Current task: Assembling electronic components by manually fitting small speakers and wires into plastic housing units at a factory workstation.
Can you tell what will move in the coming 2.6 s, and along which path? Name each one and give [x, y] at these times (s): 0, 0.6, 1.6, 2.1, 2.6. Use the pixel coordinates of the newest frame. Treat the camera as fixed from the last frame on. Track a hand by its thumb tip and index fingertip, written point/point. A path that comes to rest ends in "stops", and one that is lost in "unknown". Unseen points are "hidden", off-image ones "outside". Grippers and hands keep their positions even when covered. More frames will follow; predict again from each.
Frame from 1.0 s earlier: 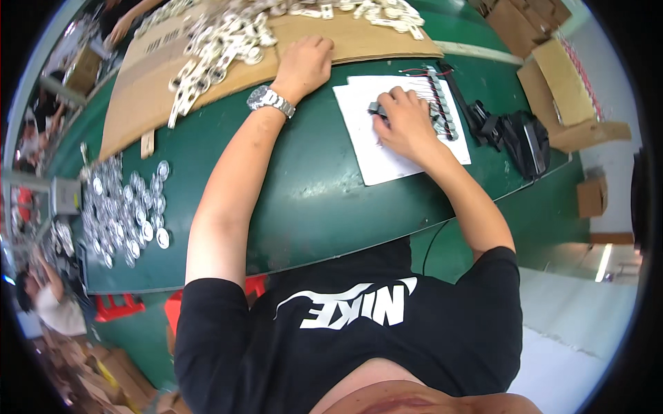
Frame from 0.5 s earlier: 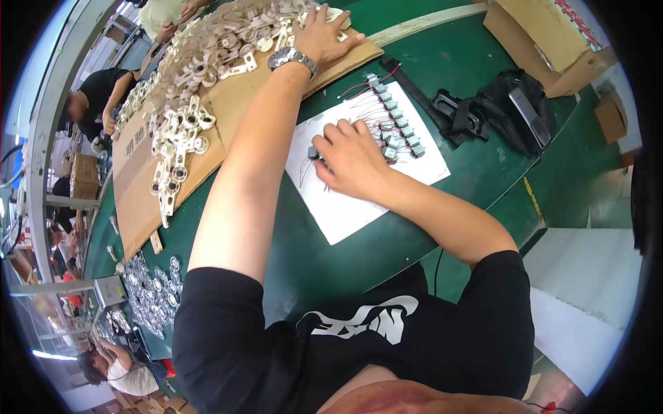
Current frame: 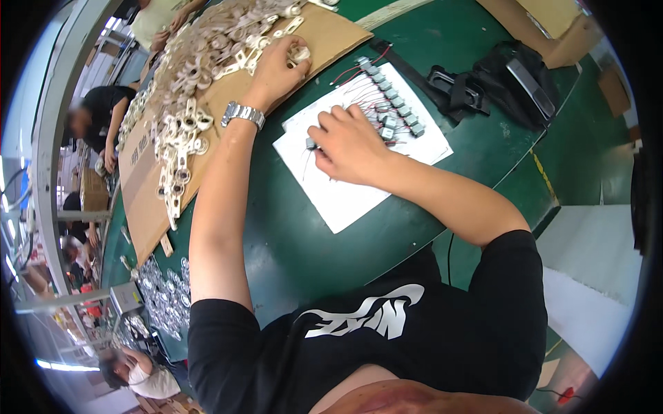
bunch of white plastic housings: [293, 52] [269, 83] stops
white plastic housing: hidden hidden outside [287, 9] [228, 62]
left hand: [309, 60]/[303, 45] [249, 110]/[239, 102] [269, 114]/[262, 96] [263, 108]/[253, 111] [264, 105]/[256, 109]
right hand: [323, 152]/[322, 139] [306, 57]/[309, 37] outside [279, 27]/[289, 0] [223, 69]/[214, 57]

